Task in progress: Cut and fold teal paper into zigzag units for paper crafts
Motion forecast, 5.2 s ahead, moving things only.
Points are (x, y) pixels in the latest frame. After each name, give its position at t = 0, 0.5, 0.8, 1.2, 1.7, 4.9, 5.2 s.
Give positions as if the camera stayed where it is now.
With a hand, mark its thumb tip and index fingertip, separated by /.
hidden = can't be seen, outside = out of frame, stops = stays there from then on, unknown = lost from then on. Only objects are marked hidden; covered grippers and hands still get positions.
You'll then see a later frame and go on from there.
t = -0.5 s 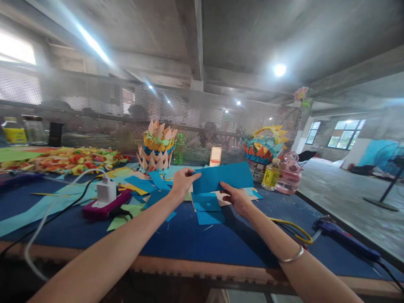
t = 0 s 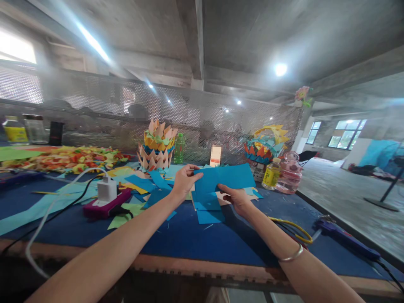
left hand: (204, 174)/(199, 169) (204, 172)/(204, 163) (203, 172)/(204, 164) (203, 172)/(204, 165) (202, 173)/(202, 165) (214, 184)/(210, 186) (213, 184)/(209, 185)
right hand: (218, 186)/(222, 186) (221, 185)/(224, 186) (221, 185)/(224, 186) (220, 184)/(224, 186) (220, 184)/(224, 187) (217, 185)/(221, 189) (240, 177)/(241, 181)

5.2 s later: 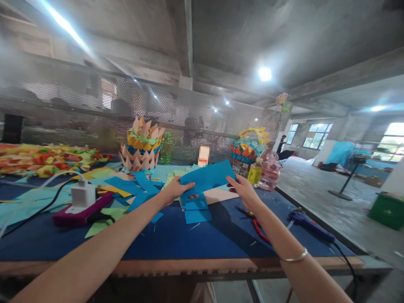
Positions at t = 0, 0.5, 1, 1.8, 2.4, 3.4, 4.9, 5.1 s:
teal paper strip: (207, 178) (204, 180) (197, 170) (195, 166) (197, 167) (197, 167) (199, 172) (200, 172)
red and yellow scissors: (259, 226) (257, 220) (221, 203) (199, 187) (199, 188) (199, 190) stops
left hand: (199, 184)/(196, 185) (200, 185)/(196, 184) (193, 176)/(189, 178) (190, 172)/(187, 173) (193, 173)/(190, 175) (193, 174)/(190, 175) (197, 177)/(194, 179) (197, 178)/(195, 179)
right hand: (225, 177)/(226, 180) (272, 229)/(263, 219) (219, 209)/(218, 198) (201, 181)/(206, 191) (201, 183)/(207, 190) (201, 183)/(208, 193) (203, 182)/(204, 191) (202, 183)/(205, 191)

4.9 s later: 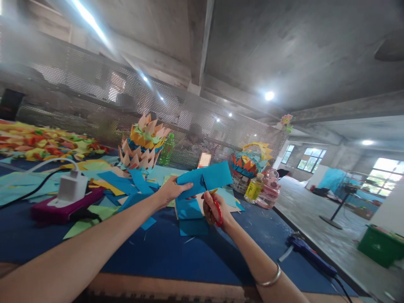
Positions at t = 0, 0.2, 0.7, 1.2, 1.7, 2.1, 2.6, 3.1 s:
teal paper strip: (203, 179) (203, 179) (203, 179) (192, 184) (195, 187) (193, 187) (194, 191) (194, 192)
left hand: (199, 185)/(196, 186) (200, 185)/(196, 186) (200, 185)/(196, 185) (199, 186)/(197, 187) (202, 190)/(200, 188) (201, 191)/(199, 189) (201, 196)/(200, 195) (201, 197)/(200, 196)
right hand: (206, 191)/(204, 200) (205, 192)/(205, 200) (203, 192)/(204, 201) (204, 192)/(203, 202) (206, 191)/(206, 204) (206, 191)/(204, 203) (207, 190)/(211, 213) unknown

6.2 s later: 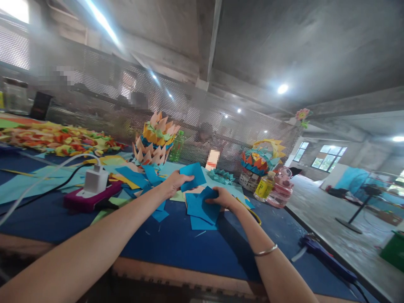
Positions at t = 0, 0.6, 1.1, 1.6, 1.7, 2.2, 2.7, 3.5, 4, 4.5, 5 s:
teal paper strip: (193, 177) (190, 169) (193, 180) (199, 186) (201, 186) (207, 188) (207, 190) (206, 190) (206, 190) (208, 185) (205, 189)
short teal paper piece: (210, 203) (216, 181) (217, 186) (215, 189) (216, 187) hidden hidden hidden hidden hidden hidden
left hand: (200, 177)/(195, 174) (196, 172)/(188, 167) (200, 181)/(194, 174) (206, 190)/(200, 185) (206, 188)/(201, 186) (206, 190)/(204, 188) (205, 191)/(205, 188) (207, 189)/(203, 190) (206, 191)/(203, 192) (201, 184)/(199, 179) (201, 187)/(203, 185)
right hand: (205, 202)/(209, 196) (222, 180)/(222, 179) (215, 188)/(216, 185) (210, 189)/(210, 186) (212, 186)/(212, 186) (210, 190)/(211, 187) (208, 191)/(208, 188) unknown

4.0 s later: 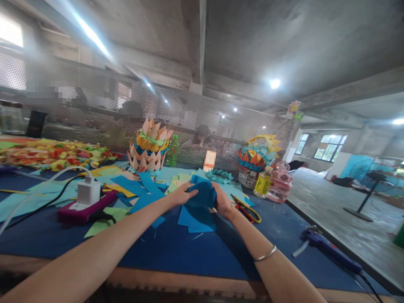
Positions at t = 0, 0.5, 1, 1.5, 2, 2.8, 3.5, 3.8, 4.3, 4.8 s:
left hand: (202, 193)/(199, 194) (197, 187)/(195, 182) (197, 189)/(200, 187) (196, 188)/(197, 185) (196, 189)/(199, 186) (193, 191)/(197, 183) (197, 187)/(200, 186) (193, 185)/(195, 185) stops

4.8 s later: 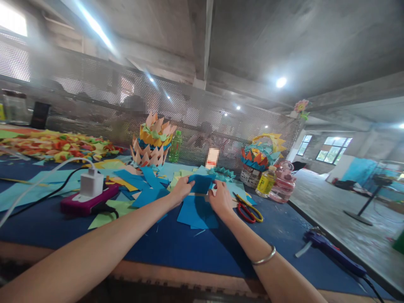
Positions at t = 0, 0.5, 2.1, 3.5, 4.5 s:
teal paper strip: (201, 184) (198, 185) (208, 178) (208, 180) (203, 183)
left hand: (196, 183)/(199, 182) (197, 184)/(201, 180) (201, 172)/(200, 180) (201, 181)/(194, 186) (206, 183)/(200, 185)
right hand: (213, 190)/(213, 182) (207, 188)/(202, 173) (210, 182)/(214, 184) (209, 184)/(212, 185) (206, 188)/(207, 187)

